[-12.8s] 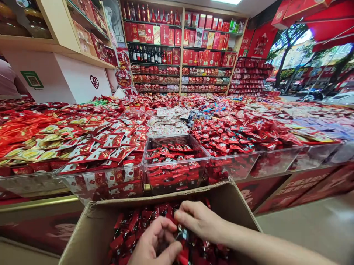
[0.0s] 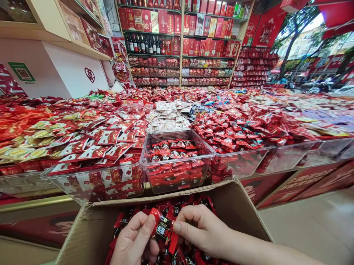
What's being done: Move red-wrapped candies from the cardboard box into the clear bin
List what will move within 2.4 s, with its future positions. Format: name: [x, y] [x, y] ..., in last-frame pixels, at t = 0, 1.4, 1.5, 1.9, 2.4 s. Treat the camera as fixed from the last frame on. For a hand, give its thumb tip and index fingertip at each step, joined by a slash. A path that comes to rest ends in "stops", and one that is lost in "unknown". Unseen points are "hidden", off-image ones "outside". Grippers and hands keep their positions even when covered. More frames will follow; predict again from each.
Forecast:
red and black wrapped candy: [164, 228] [151, 152] [151, 151] hidden hidden
right hand: [174, 225]/[176, 234] [151, 152]/[157, 149] [151, 149]/[156, 147] [150, 132]/[153, 133] [170, 256]/[169, 222]

